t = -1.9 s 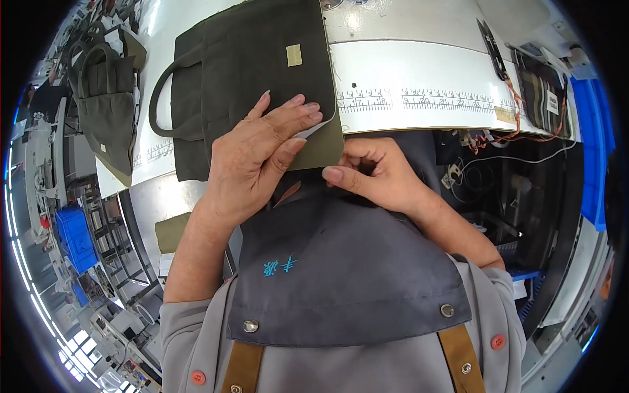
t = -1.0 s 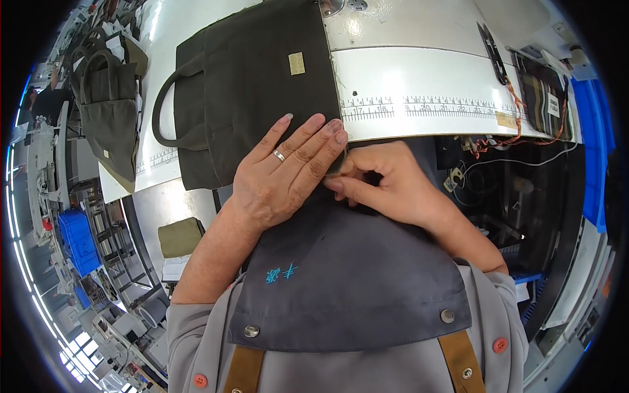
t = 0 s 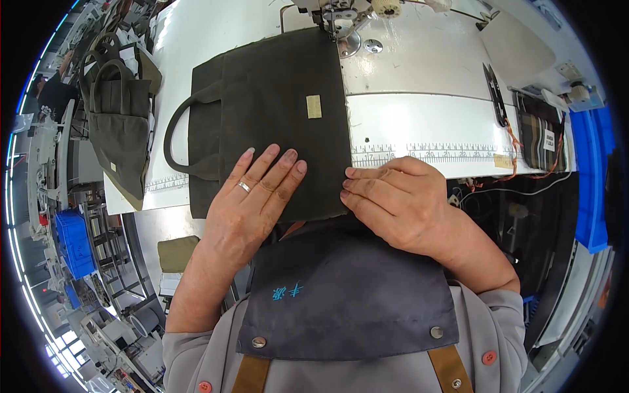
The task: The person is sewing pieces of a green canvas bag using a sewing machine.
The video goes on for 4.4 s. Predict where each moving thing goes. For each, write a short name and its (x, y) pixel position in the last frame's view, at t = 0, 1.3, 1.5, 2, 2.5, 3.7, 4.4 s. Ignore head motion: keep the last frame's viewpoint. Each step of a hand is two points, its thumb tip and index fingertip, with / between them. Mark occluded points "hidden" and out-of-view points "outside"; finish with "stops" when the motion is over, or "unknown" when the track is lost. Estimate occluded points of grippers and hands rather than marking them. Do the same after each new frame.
dark green canvas bag panel with handle: (272, 126) (261, 37) (261, 34) (261, 35) (253, 21) (236, 49) (257, 118)
left hand: (275, 198)/(299, 161) (250, 86)/(294, 54) (255, 82)/(297, 51) (294, 86)/(333, 74) (292, 57)/(330, 45) (294, 67)/(330, 42) (333, 102)/(339, 65)
right hand: (359, 199)/(357, 197) (343, 75)/(348, 73) (344, 76)/(343, 70) (359, 81)/(360, 75) (354, 71)/(349, 53) (355, 68)/(349, 54) (362, 65)/(349, 53)

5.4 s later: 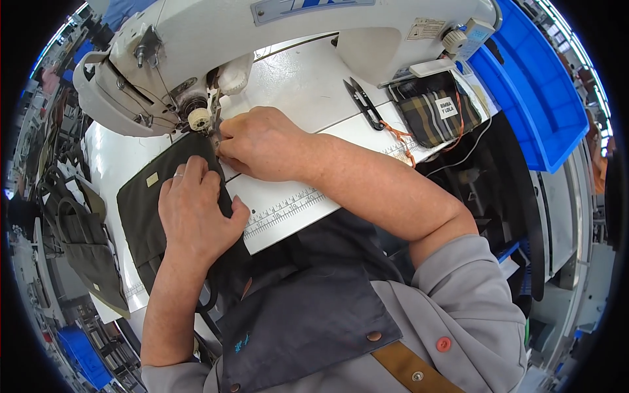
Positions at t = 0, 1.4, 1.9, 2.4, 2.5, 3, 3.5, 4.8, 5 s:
dark green canvas bag panel with handle: (182, 211) (177, 216) (176, 213) (177, 213) (177, 213) (174, 203) (166, 180) (150, 154) (152, 155)
left hand: (229, 199)/(211, 199) (221, 200)/(218, 193) (221, 206)/(227, 183) (223, 209)/(228, 181) (225, 211)/(228, 181) (225, 198)/(223, 176) (212, 160)/(211, 141) (201, 153)/(204, 134) (199, 151)/(201, 134)
right hand: (230, 159)/(231, 152) (252, 204)/(238, 188) (255, 208)/(240, 190) (259, 206)/(244, 191) (253, 196)/(241, 184) (246, 182)/(233, 169) (245, 172)/(229, 150) (243, 169)/(231, 152) (242, 169)/(233, 154)

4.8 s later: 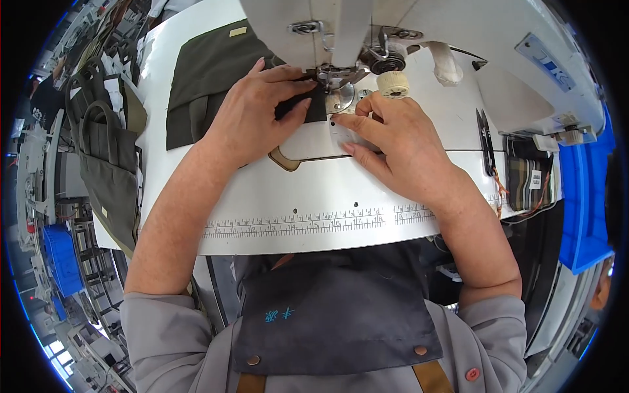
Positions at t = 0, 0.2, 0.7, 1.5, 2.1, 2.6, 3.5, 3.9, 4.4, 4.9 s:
dark green canvas bag panel with handle: (236, 79) (237, 81) (216, 104) (221, 122) (238, 149) (239, 148) (90, 189) (85, 312) (134, 302) (167, 290)
left hand: (302, 104)/(314, 85) (302, 102)/(312, 83) (287, 101)/(293, 83) (281, 164)/(275, 108) (257, 267)/(247, 204) (236, 249)/(222, 216) (55, 288)/(46, 264) (72, 351)/(73, 340) (116, 329)/(122, 323) (175, 320)/(173, 318)
right hand: (351, 146)/(346, 122) (351, 146)/(348, 125) (336, 147)/(332, 125) (332, 148)/(329, 133) (356, 135)/(350, 125) (348, 141)/(346, 135) (370, 139)/(363, 133) (382, 121)/(369, 113) (399, 104)/(386, 97) (402, 104)/(389, 95)

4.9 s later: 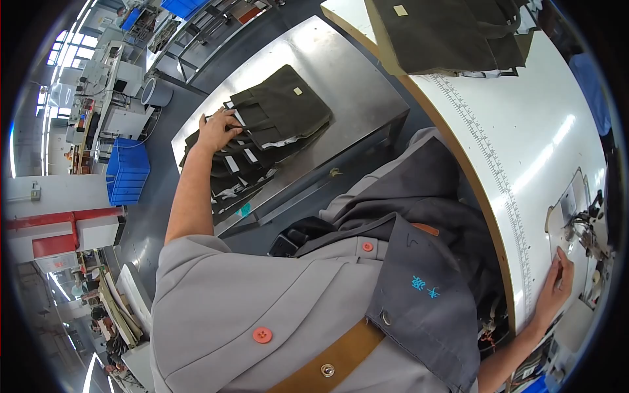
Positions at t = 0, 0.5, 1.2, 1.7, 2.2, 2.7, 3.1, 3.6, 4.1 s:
dark green canvas bag panel with handle: (278, 106) (310, 124) (310, 124) (310, 124) (310, 124) (310, 124) (310, 124) (310, 124) hidden
dark green canvas bag panel with handle: (444, 31) (444, 31) (437, 21) (436, 26) (433, 17) (448, 89) (500, 162) (527, 199) (520, 177)
left hand: (243, 130)/(241, 126) (386, 21)/(383, 12) (500, 33)/(488, 16) (494, 11)/(475, 1) outside unknown
right hand: (558, 263)/(559, 251) (551, 264)/(554, 252) (548, 261)/(552, 251) (526, 195)/(537, 167) (457, 76)/(457, 44) (446, 131)/(448, 89) (521, 250)/(538, 229) (519, 258)/(537, 243) (533, 249)/(543, 236)

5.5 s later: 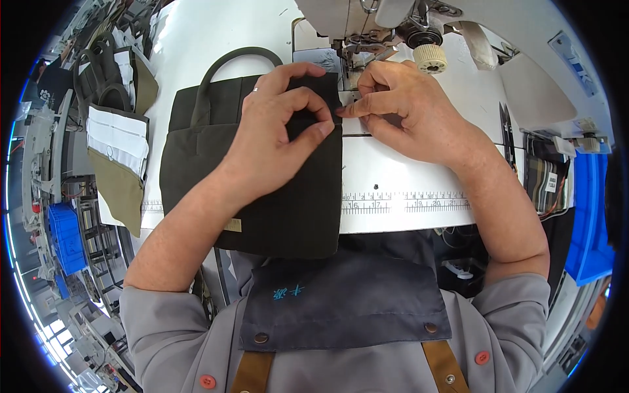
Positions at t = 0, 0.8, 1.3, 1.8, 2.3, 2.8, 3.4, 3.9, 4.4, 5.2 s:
dark green canvas bag panel with handle: (254, 169) (258, 162) (264, 151) (269, 135) (271, 126) (272, 126) (269, 121) (279, 125) (276, 120) (277, 118)
left hand: (320, 128)/(317, 120) (321, 115)/(317, 108) (329, 122)/(331, 92) (342, 111)/(337, 71) (343, 104)/(338, 64) (336, 102)/(336, 65) (306, 90)/(308, 60) (321, 195)/(335, 102) (330, 171)/(341, 131) (333, 141)/(346, 106)
right hand: (374, 114)/(353, 114) (368, 113)/(351, 106) (368, 116)/(355, 101) (368, 106)/(358, 86) (368, 101)/(361, 80) (366, 105)/(365, 91) (343, 101)/(352, 100) (342, 103)/(352, 93) (371, 113)/(364, 85) (369, 127)/(372, 113)

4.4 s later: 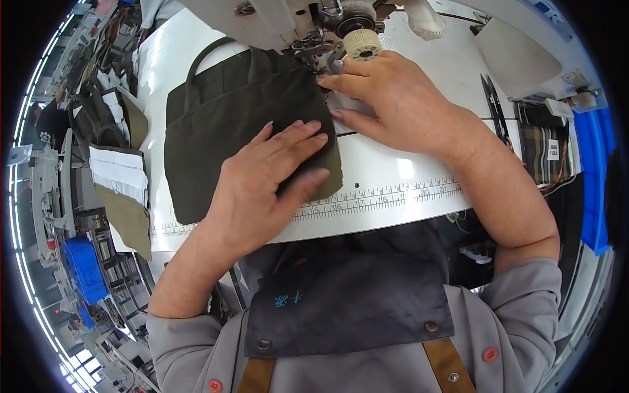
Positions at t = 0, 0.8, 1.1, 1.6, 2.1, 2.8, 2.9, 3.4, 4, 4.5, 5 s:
dark green canvas bag panel with handle: (251, 136) (249, 134) (253, 130) (251, 133) (249, 133) (247, 127) (244, 124) (241, 105) stops
left hand: (310, 176)/(314, 135) (298, 147)/(312, 110) (292, 153)/(318, 105) (303, 180)/(321, 119) (308, 190)/(330, 109) (307, 183)/(328, 107) (307, 173)/(327, 101) (305, 144)/(323, 80) (309, 147)/(318, 135) (305, 142)/(313, 131) (305, 147)/(313, 141)
right hand: (345, 111)/(332, 85) (344, 126)/(344, 111) (350, 119)/(353, 112) (350, 118)/(349, 104) (360, 111)/(349, 95) (356, 116)/(343, 103) (354, 114)/(340, 96) (356, 107)/(344, 84) (354, 119)/(350, 114) (351, 136)/(347, 124) (352, 136)/(353, 125)

